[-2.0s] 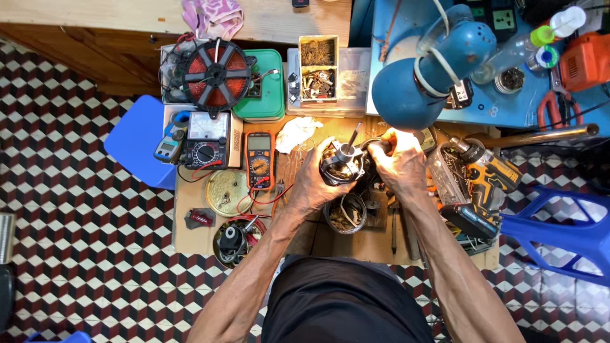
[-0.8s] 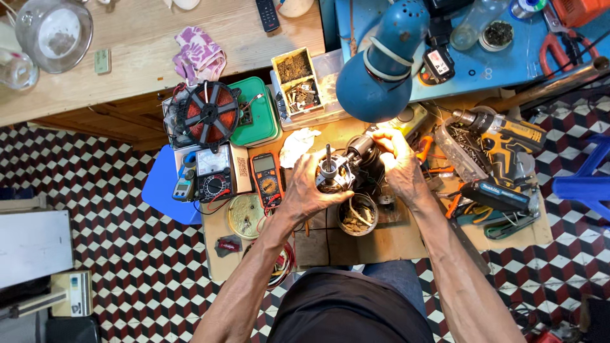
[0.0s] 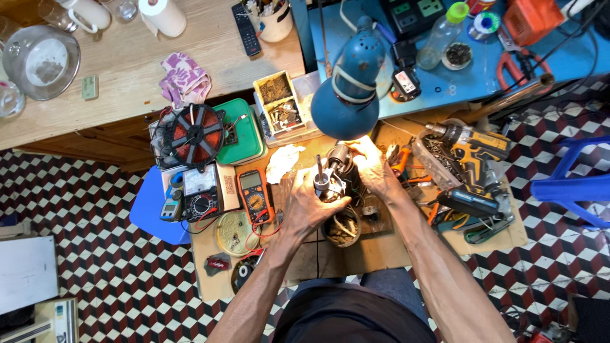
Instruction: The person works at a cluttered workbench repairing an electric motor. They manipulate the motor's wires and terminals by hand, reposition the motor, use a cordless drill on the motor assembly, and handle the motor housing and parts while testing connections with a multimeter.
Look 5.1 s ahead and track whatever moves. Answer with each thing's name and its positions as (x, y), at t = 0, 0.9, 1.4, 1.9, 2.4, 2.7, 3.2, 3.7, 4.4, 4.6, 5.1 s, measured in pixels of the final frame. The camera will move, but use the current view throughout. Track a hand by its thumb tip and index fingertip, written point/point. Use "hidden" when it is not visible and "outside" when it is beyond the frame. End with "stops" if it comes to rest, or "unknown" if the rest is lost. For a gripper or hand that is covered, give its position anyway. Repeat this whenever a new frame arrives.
electric motor with shaft and wires: (328, 186) (330, 178) (326, 182) (327, 181) (333, 189) (333, 190) (334, 206) stops
dark grey plastic motor housing: (350, 170) (356, 161) (356, 161) (356, 161) (356, 161) (356, 161) (357, 170) (356, 173) (359, 171) (363, 175) (365, 177)
left hand: (349, 201)/(323, 166) (350, 196)/(323, 162) (349, 197)/(331, 166) (348, 195)/(322, 167) (318, 180)/(314, 151) (337, 167)/(339, 135) (352, 170)/(353, 145) (345, 179)/(352, 155) (342, 178)/(351, 154) stops
right hand: (354, 157)/(347, 139) (505, 178)/(534, 185) (466, 155)/(467, 152) (344, 219)/(364, 169) (319, 205)/(359, 169) (321, 205)/(356, 171) (324, 226)/(356, 188) (325, 226)/(354, 189) (325, 229)/(359, 187) (371, 229)/(398, 198) (454, 175)/(469, 176)

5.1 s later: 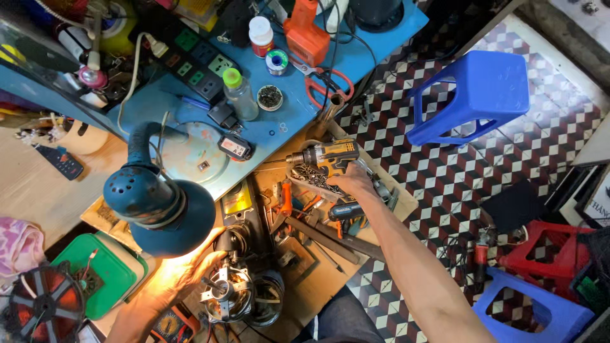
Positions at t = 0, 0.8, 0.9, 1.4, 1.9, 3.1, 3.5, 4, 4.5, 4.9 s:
yellow and black cordless drill: (335, 157) (385, 252) (373, 242) (337, 212) (335, 208) (331, 218) stops
left hand: (220, 260)/(220, 230) (220, 252)/(221, 224) (220, 252)/(221, 224) (216, 245)/(214, 219) (219, 251)/(212, 222) (218, 253)/(209, 225) stops
right hand: (328, 180)/(341, 172) (374, 269)/(362, 254) (363, 255)/(355, 246) (326, 229)/(321, 215) (325, 225)/(322, 220) (328, 233)/(319, 227) stops

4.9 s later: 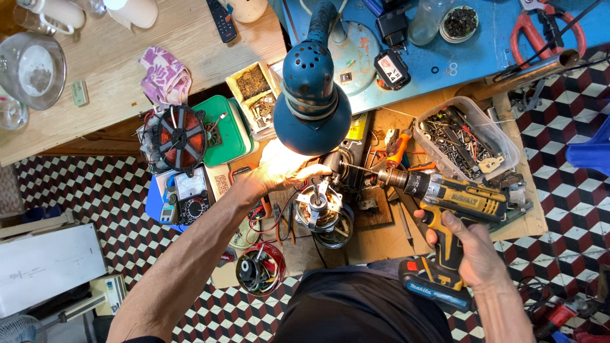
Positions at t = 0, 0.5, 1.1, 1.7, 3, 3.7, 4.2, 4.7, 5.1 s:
electric motor with shaft and wires: (318, 207) (318, 207) (318, 207) (318, 207) (318, 207) (318, 207) (318, 207) (311, 187) (328, 191)
yellow and black cordless drill: (459, 204) (461, 191) (460, 185) (458, 186) (459, 187) (511, 185) (489, 130) (482, 126) (488, 135)
dark grey plastic motor housing: (346, 168) (347, 166) (347, 165) (347, 165) (347, 166) (349, 162) (347, 158) (335, 157) (341, 153)
left hand: (326, 172)/(326, 145) (328, 174)/(327, 147) (328, 173)/(327, 146) (327, 172)/(326, 143) (327, 172)/(328, 140) (329, 173)/(329, 141) (324, 166)/(321, 141) (335, 206)/(290, 166) (344, 209)/(315, 172)
right hand: (445, 215)/(432, 202) (445, 205)/(433, 198) (443, 200)/(430, 196) (441, 202)/(427, 199) (439, 206)/(429, 203) (487, 198)/(479, 184) (473, 136)/(475, 129) (469, 141)/(500, 128) (345, 167)/(323, 135)

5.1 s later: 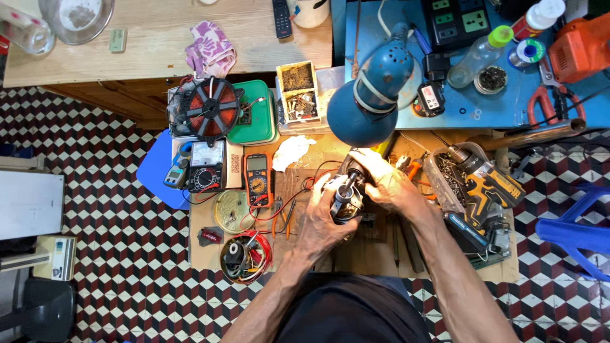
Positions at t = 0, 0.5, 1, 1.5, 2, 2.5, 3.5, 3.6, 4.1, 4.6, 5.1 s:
electric motor with shaft and wires: (344, 200) (345, 196) (342, 200) (346, 202) (343, 200) (332, 200) (284, 190) (285, 192) (284, 190) (286, 190) (288, 192)
round tin can of scraps: (343, 233) (343, 233) (343, 233) (343, 233) (343, 233) (338, 235) (374, 273) (386, 282) (388, 274) stops
dark grey plastic motor housing: (365, 170) (367, 171) (367, 174) (367, 178) (352, 178) stops
left hand: (358, 219)/(341, 179) (363, 214)/(339, 181) (352, 219)/(340, 182) (354, 222)/(341, 185) (351, 220)/(336, 183) (341, 218)/(326, 183) (286, 197)/(284, 171) (288, 195)/(284, 171) (285, 192)/(282, 174) (286, 196)/(280, 176) (287, 199)/(280, 181)
right hand: (364, 183)/(354, 149) (367, 182)/(357, 154) (366, 185)/(358, 155) (367, 188)/(361, 158) (380, 188)/(383, 170) (352, 213)/(353, 202) (388, 284)/(394, 268) (399, 295)/(404, 282) (401, 289)/(422, 284) (328, 204)/(332, 195) (343, 214)/(345, 208)

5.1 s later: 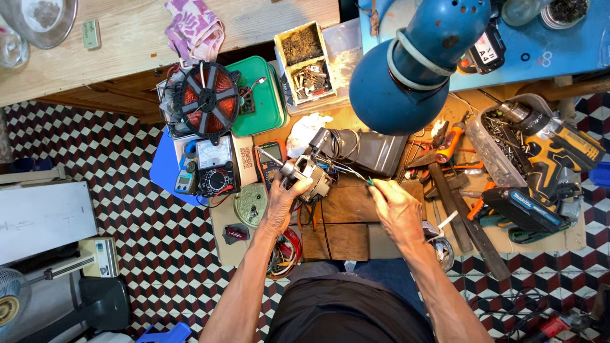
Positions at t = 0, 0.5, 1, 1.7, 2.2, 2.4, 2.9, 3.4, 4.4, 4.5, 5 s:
electric motor with shaft and wires: (307, 177) (316, 186) (327, 196) (322, 193) (320, 193) (320, 193) (326, 195) (330, 195) (369, 172) stops
round tin can of scraps: (436, 251) (436, 251) (436, 251) (436, 251) (436, 251) (436, 251) (436, 251) (436, 251) (326, 217) (336, 205) (331, 194)
left hand: (306, 184)/(295, 162) (315, 190)/(307, 168) (321, 197)/(317, 184) (315, 191)/(314, 180) (311, 189)/(315, 183) (311, 189)/(315, 182) (307, 185)/(321, 182) (310, 183)/(328, 181) (349, 157)/(370, 160) (347, 155)/(373, 157) (333, 162)/(370, 158)
right hand: (372, 191)/(374, 183) (369, 195)/(366, 184) (373, 180)/(375, 176) (358, 183)/(363, 168) (352, 193)/(356, 174) (350, 194)/(356, 173) (362, 183)/(363, 177) (451, 260)/(470, 248) (359, 232)/(361, 221) (363, 219)/(367, 206) (362, 213)/(369, 191)

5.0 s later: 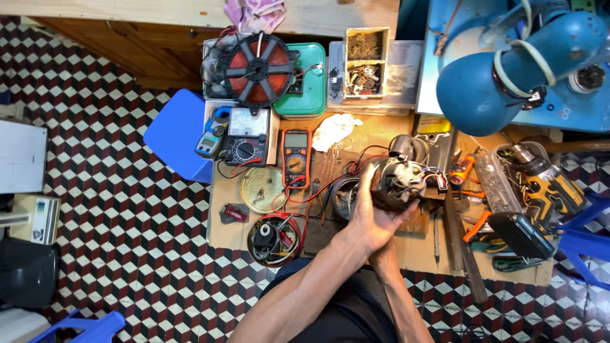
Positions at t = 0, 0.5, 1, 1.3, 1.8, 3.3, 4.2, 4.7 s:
electric motor with shaft and wires: (398, 184) (360, 198) (369, 203) stops
round tin can of scraps: (347, 198) hidden hidden hidden (359, 201) stops
left hand: (366, 166)/(396, 172) (333, 183)/(360, 186) (337, 212)/(353, 231) (361, 211)/(373, 217) (436, 257)/(438, 240) (373, 263)/(358, 247) (378, 266)/(362, 251) (386, 259)/(371, 244)
right hand: (367, 224)/(374, 206) (367, 256)/(373, 240) (406, 278)/(410, 266) (444, 283)/(447, 269) (515, 299)/(507, 283) (528, 240)/(531, 232) (520, 237)/(535, 223) (517, 226)/(544, 199)

